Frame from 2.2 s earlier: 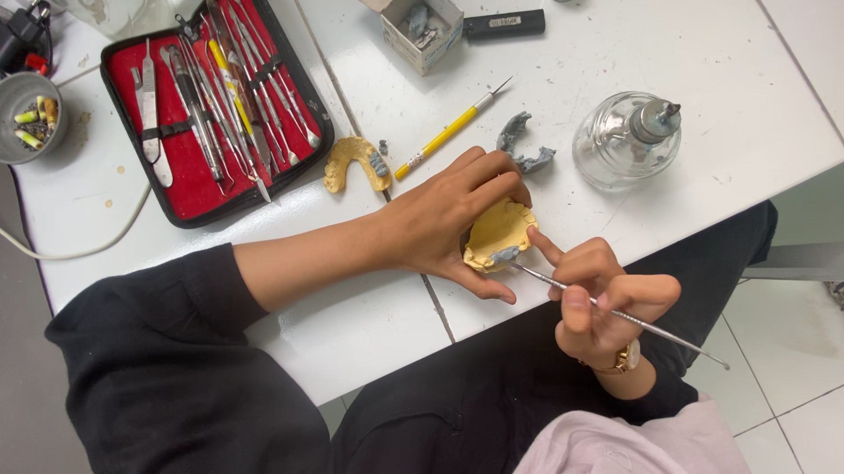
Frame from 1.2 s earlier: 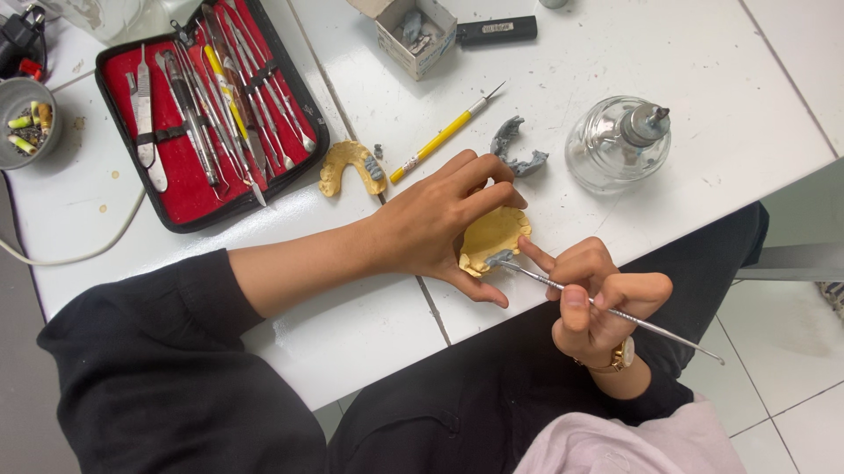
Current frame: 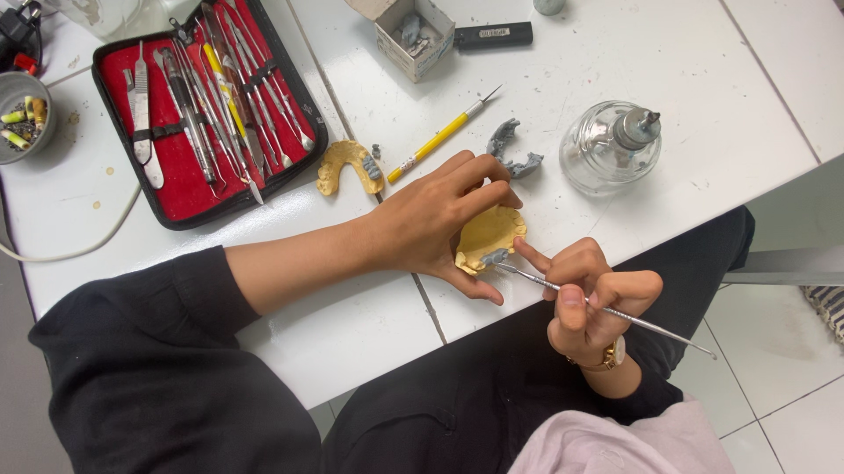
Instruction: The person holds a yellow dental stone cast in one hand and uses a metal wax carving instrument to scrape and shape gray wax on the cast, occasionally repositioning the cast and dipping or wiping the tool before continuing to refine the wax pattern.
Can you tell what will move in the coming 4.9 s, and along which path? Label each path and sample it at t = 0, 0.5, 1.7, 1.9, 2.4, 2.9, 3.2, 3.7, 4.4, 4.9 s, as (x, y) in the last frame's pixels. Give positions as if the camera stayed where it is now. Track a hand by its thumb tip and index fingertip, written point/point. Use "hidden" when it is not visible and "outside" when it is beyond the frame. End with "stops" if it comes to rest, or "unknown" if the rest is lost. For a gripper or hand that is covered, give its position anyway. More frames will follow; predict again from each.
metal wax carving instrument: (604, 308) (601, 309) (600, 310) (598, 310) (597, 311) (594, 310) (593, 310) (591, 311) (596, 312) (709, 198)
right hand: (571, 280)/(600, 285) (566, 282)/(596, 286) (570, 284)/(599, 287) (567, 284)/(596, 287) (565, 284)/(595, 287) (564, 284)/(590, 287) (564, 282)/(590, 288) (563, 283)/(589, 288) (570, 289)/(601, 291) (693, 185)/(726, 189)

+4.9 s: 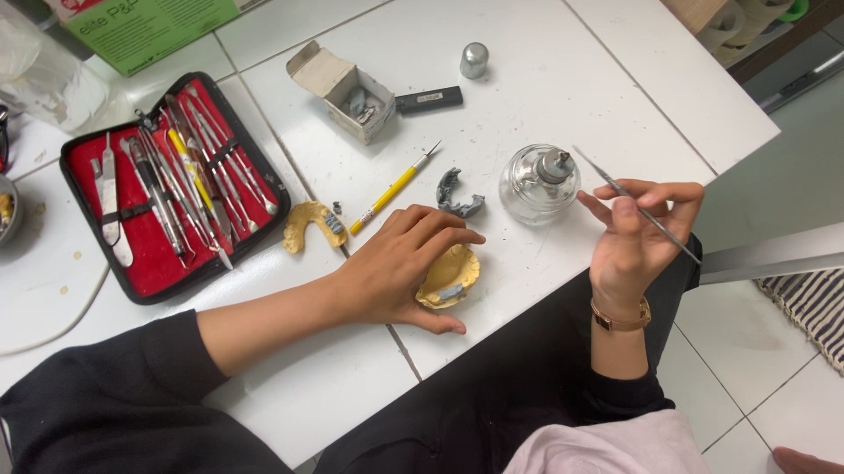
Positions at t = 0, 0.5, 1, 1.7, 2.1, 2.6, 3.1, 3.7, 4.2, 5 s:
metal wax carving instrument: (637, 205) (628, 212) (632, 205) (647, 200) (629, 211) (571, 266) (587, 291) stops
left hand: (461, 333)/(476, 240) (457, 339)/(481, 251) (432, 317)/(487, 242) (451, 318)/(485, 236) (457, 330)/(481, 237) (459, 334)/(469, 252) (462, 328)/(463, 254) stops
right hand: (622, 196)/(649, 196) (633, 196)/(641, 216) (638, 191)/(654, 203) (663, 187)/(668, 200) (624, 213)/(640, 208) (547, 266)/(561, 260) (532, 275)/(560, 273) (523, 274)/(548, 272) stops

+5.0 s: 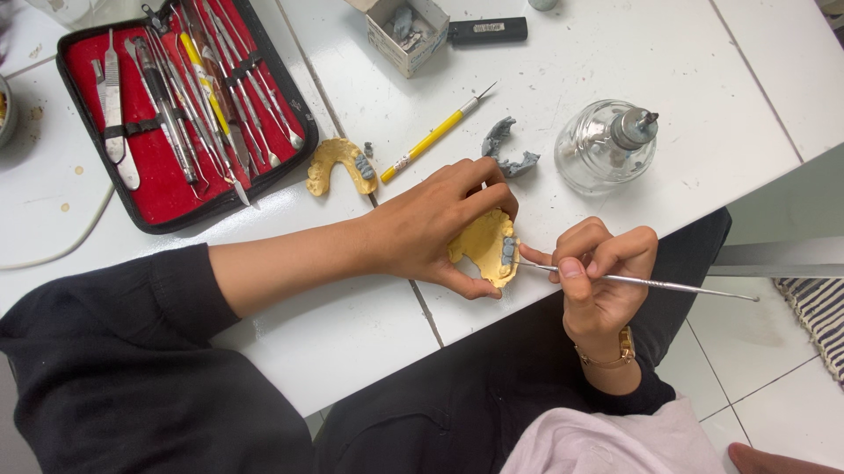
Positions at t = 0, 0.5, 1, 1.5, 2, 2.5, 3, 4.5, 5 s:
yellow full-palate dental cast with gray wax: (484, 245) (484, 245) (482, 245) (483, 244) (484, 246) (486, 246) (486, 246) (487, 257) (497, 257)
metal wax carving instrument: (636, 280) (634, 281) (632, 280) (631, 279) (632, 282) (631, 283) (630, 285) (637, 288) (731, 216)
left hand: (492, 298)/(507, 219) (491, 298)/(505, 219) (492, 297)/(504, 218) (490, 296)/(504, 217) (491, 298)/(505, 218) (493, 300)/(507, 219) (492, 299)/(506, 220) (495, 310)/(509, 226) (498, 319)/(528, 217)
right hand: (568, 255)/(599, 256) (568, 256)/(598, 257) (565, 257)/(594, 256) (563, 254)/(591, 255) (564, 256)/(592, 256) (563, 257)/(592, 258) (563, 256)/(591, 257) (579, 266)/(611, 266) (721, 195)/(765, 193)

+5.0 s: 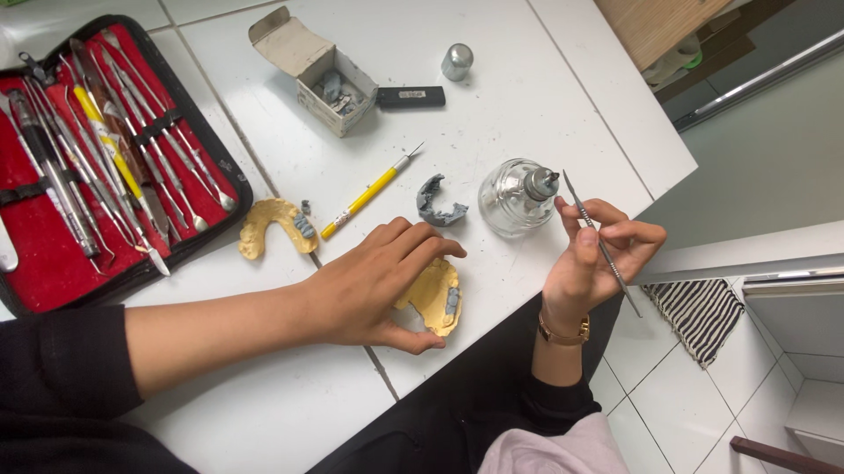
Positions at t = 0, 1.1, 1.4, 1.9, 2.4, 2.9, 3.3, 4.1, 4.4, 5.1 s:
metal wax carving instrument: (601, 244) (602, 227) (601, 224) (543, 303) (553, 322) (551, 321) (552, 320) (553, 322) (546, 327) (538, 334)
left hand: (438, 350)/(455, 255) (445, 335)/(462, 239) (443, 338)/(459, 243) (439, 343)/(455, 253) (440, 342)/(446, 255) (439, 340)/(445, 252) (439, 341)/(446, 253) (435, 342)/(449, 256) (429, 342)/(446, 259) (422, 346)/(441, 266)
right hand: (593, 228)/(620, 226) (585, 200)/(612, 206) (589, 210)/(613, 212) (522, 298)/(540, 292) (525, 307)/(556, 307) (520, 304)/(550, 306) (522, 305)/(552, 305) (523, 305)/(551, 305) (515, 307)/(543, 307) (505, 314)/(528, 314)

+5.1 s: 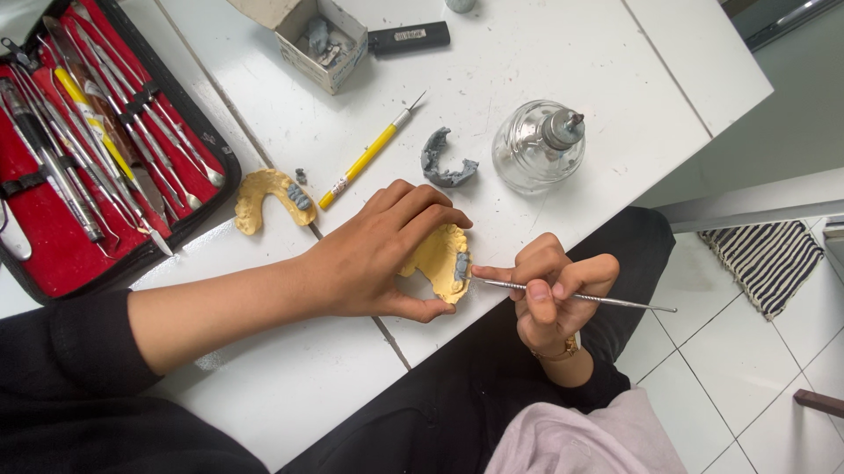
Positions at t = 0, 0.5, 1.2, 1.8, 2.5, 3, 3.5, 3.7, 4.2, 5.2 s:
yellow full-palate dental cast with gray wax: (439, 261) (438, 260) (432, 265) (433, 261) (423, 252) (421, 251) (424, 246) (425, 244) (429, 232) (434, 230)
metal wax carving instrument: (574, 296) (571, 295) (564, 301) (575, 295) (614, 179) (607, 179) (596, 184) (569, 247) (495, 324) (497, 318)
left hand: (444, 312)/(461, 226) (441, 310)/(462, 225) (438, 316)/(458, 227) (438, 311)/(459, 221) (435, 306)/(438, 213) (429, 295)/(434, 214) (407, 289)/(448, 216) (406, 290)/(455, 212) (412, 279)/(450, 195) (415, 276)/(459, 197)
right hand: (536, 275)/(562, 275) (532, 276)/(558, 275) (526, 278)/(552, 280) (550, 275)/(580, 277) (607, 171)/(626, 176) (605, 173)/(623, 181) (591, 176)/(613, 187) (553, 216)/(584, 216) (472, 294)/(497, 296) (473, 289)/(495, 296)

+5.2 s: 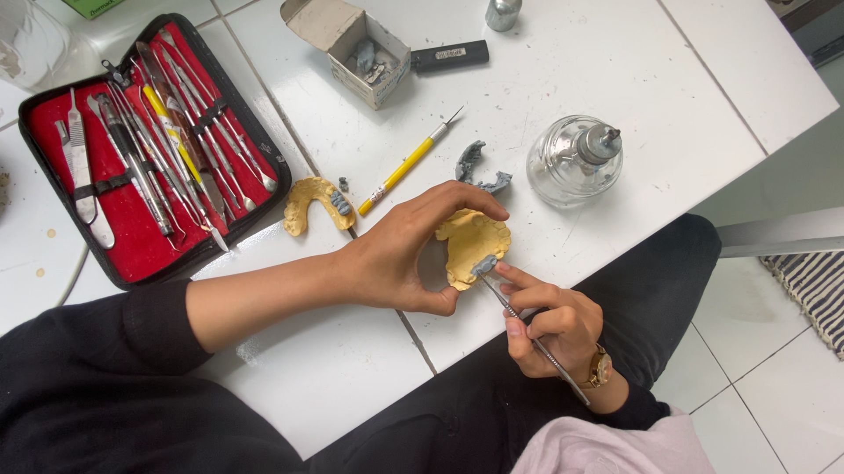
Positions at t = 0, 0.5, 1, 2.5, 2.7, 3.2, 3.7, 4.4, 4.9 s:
metal wax carving instrument: (534, 340) (533, 338) (533, 338) (536, 338) (535, 337) (535, 337) (540, 338) (642, 269) (658, 207)
right hand: (510, 308)/(532, 317) (509, 306)/(531, 317) (508, 304)/(530, 317) (516, 306)/(535, 318) (515, 306)/(534, 318) (517, 307)/(534, 319) (523, 307)/(540, 318) (617, 239)/(654, 237) (648, 183)/(679, 186)

